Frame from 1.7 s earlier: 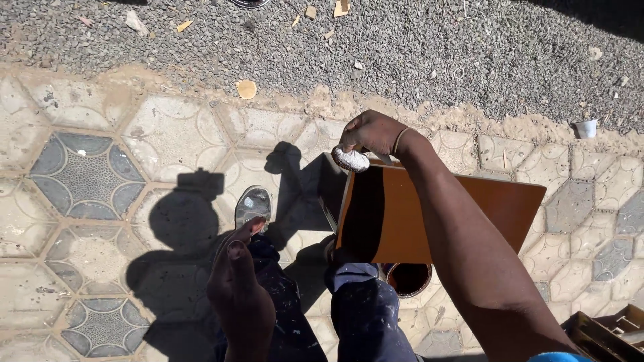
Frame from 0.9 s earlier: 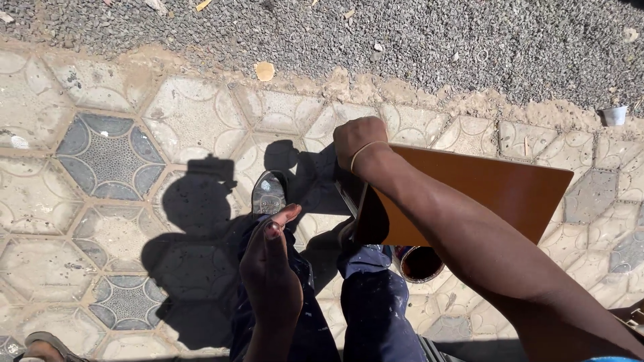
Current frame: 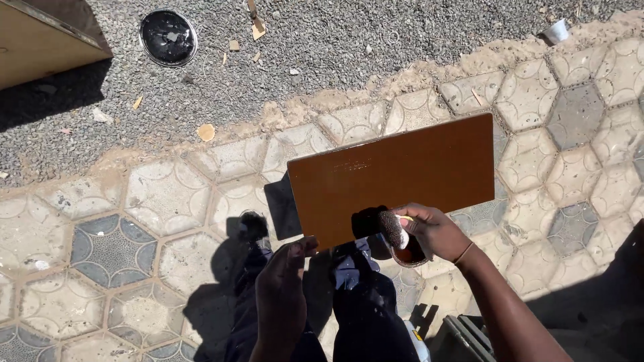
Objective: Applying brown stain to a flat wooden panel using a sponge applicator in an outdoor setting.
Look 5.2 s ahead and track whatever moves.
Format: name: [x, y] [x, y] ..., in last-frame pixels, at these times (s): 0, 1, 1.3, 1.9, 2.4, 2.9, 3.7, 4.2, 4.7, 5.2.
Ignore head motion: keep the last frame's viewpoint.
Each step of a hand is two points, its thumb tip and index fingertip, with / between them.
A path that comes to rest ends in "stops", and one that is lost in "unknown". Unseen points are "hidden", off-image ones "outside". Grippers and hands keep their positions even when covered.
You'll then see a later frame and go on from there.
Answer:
cloth-wrapped sponge applicator: [393, 228] [491, 198] [455, 250] [399, 231] [403, 236] [401, 240] [435, 212] [438, 247] [403, 242] [445, 254]
left hand: [296, 250]/[314, 241] [497, 230]/[493, 241] [478, 262]/[468, 268] [408, 280]/[389, 255] [416, 276]/[406, 264] [415, 271]/[403, 263] [362, 236]/[368, 236] [393, 259]/[395, 261] [411, 257]/[409, 260] [409, 229]/[412, 235]
right hand: [400, 220]/[388, 217] [493, 191]/[485, 192] [460, 242]/[458, 249] [402, 232]/[404, 229] [411, 237]/[411, 237] [408, 241]/[410, 242] [452, 212]/[438, 210] [447, 242]/[429, 237] [410, 240]/[412, 244] [450, 250]/[434, 240]

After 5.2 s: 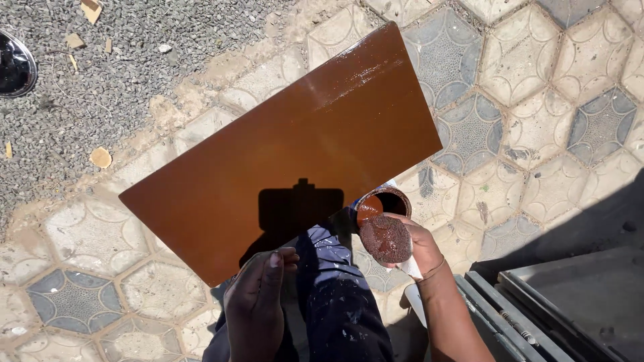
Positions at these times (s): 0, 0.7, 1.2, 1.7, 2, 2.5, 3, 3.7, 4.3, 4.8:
cloth-wrapped sponge applicator: [387, 240] [287, 137] [189, 193] [474, 28] [339, 118] [80, 271] [312, 119] [344, 80] [55, 284] [365, 206]
left hand: [273, 257]/[294, 255] [109, 255]/[148, 236] [18, 270]/[67, 237] [13, 254]/[86, 229] outside/[25, 241] outside [16, 313]/[85, 272] [47, 290]/[118, 246] outside [164, 361]/[208, 330]
right hand: [392, 234]/[373, 223] [289, 135]/[300, 127] [195, 210]/[199, 205] [480, 26]/[495, 15] [343, 112]/[350, 106] [82, 280]/[80, 267] [321, 142]/[317, 113] [351, 72]/[359, 68] [42, 296]/[86, 265] [376, 207]/[370, 192]

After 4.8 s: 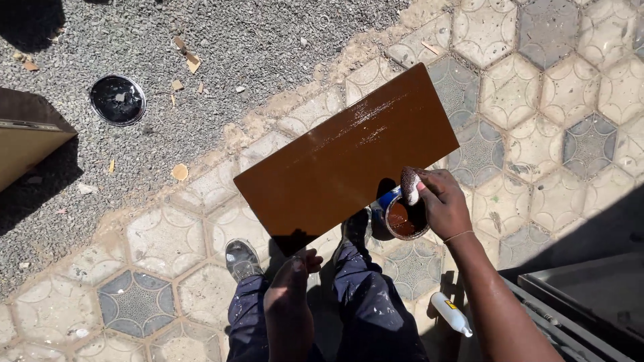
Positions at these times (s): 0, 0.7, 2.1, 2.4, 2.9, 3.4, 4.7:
cloth-wrapped sponge applicator: [411, 186] [430, 85] [424, 253] [422, 270] [429, 281] [447, 344] outside
open can of brown stain: [406, 215] [406, 215] [419, 215] [413, 214] [390, 224] [404, 296] outside
left hand: [298, 263]/[316, 256] [461, 210]/[455, 212] [432, 194]/[421, 191] [431, 188]/[408, 184] [379, 196]/[377, 200] [365, 325]/[363, 285] outside
right hand: [419, 185]/[413, 176] [435, 74]/[429, 79] [430, 256]/[425, 255] [429, 272]/[423, 267] [436, 285]/[430, 282] [460, 350]/[450, 340] outside

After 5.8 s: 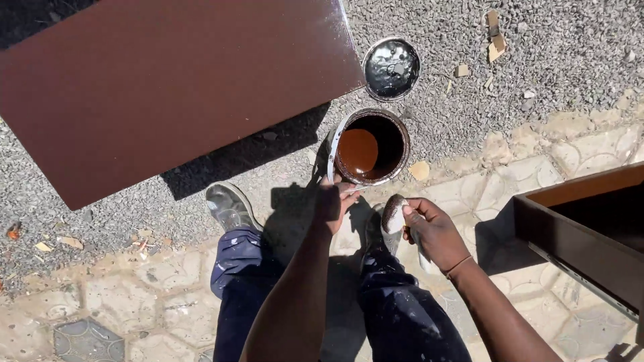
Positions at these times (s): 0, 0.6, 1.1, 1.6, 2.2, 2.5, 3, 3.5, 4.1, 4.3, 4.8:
cloth-wrapped sponge applicator: [393, 215] [360, 145] [359, 144] [355, 154] [353, 162] [344, 164] [349, 159] [355, 146] [353, 146] [359, 157] [352, 167]
left hand: [345, 186]/[335, 170] [320, 216]/[323, 205] [314, 209]/[320, 200] [309, 204]/[317, 197] [307, 207]/[318, 200] [306, 206]/[316, 201] [299, 202]/[312, 197] stops
right hand: [407, 210]/[401, 211] [362, 150]/[368, 141] [367, 146]/[370, 137] [371, 153]/[365, 148] [361, 152]/[363, 152] [349, 153]/[354, 154] [355, 151]/[355, 153] [353, 143]/[364, 145] [366, 147]/[366, 138] [371, 147]/[370, 143] [357, 158]/[353, 158]

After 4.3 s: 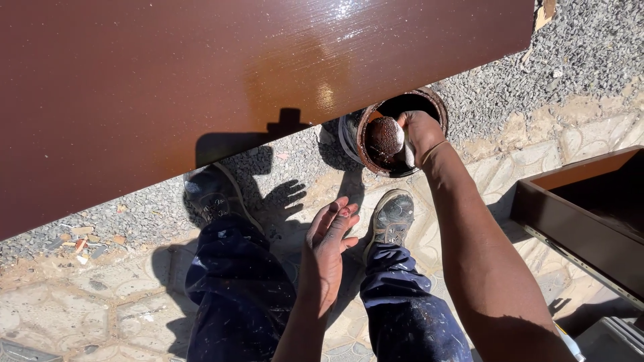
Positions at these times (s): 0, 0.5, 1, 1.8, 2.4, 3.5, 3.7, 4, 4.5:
cloth-wrapped sponge applicator: [386, 138] [383, 152] [385, 154] [285, 141] [277, 103] [140, 156] outside [173, 170] [480, 48]
left hand: [343, 211]/[349, 198] [342, 212]/[350, 200] [335, 208]/[339, 198] outside outside outside outside outside outside
right hand: [403, 126]/[404, 122] [390, 142]/[385, 141] [385, 142]/[389, 146] [309, 139]/[304, 130] [256, 111]/[279, 113] [148, 164]/[166, 166] outside [163, 202]/[172, 172] [504, 42]/[518, 33]

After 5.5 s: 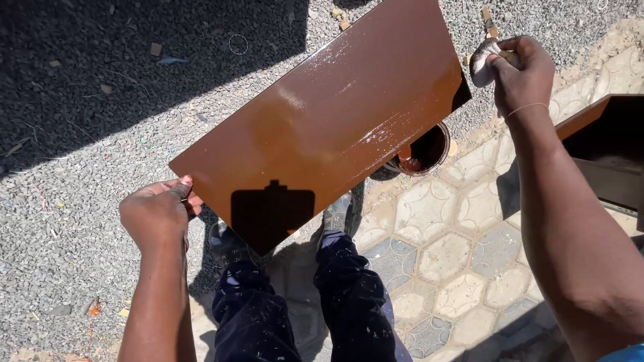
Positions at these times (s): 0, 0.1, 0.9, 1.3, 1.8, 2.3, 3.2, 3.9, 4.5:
cloth-wrapped sponge applicator: [485, 61] [460, 77] [391, 202] [407, 142] [403, 142] [402, 152] [438, 183] [337, 146] [477, 54]
left hand: [186, 179]/[187, 185] [189, 178]/[190, 185] [302, 228]/[307, 222] [428, 214]/[419, 197] [421, 204]/[413, 193] [412, 209]/[408, 199] [282, 193]/[281, 184] [183, 182]/[177, 176] [183, 178]/[187, 210]
right hand: [485, 64]/[493, 54] [468, 72]/[476, 68] [397, 205]/[401, 198] [409, 146]/[412, 137] [405, 143]/[405, 138] [414, 151]/[407, 144] [432, 173]/[416, 168] [340, 149]/[349, 145] [480, 56]/[483, 47]

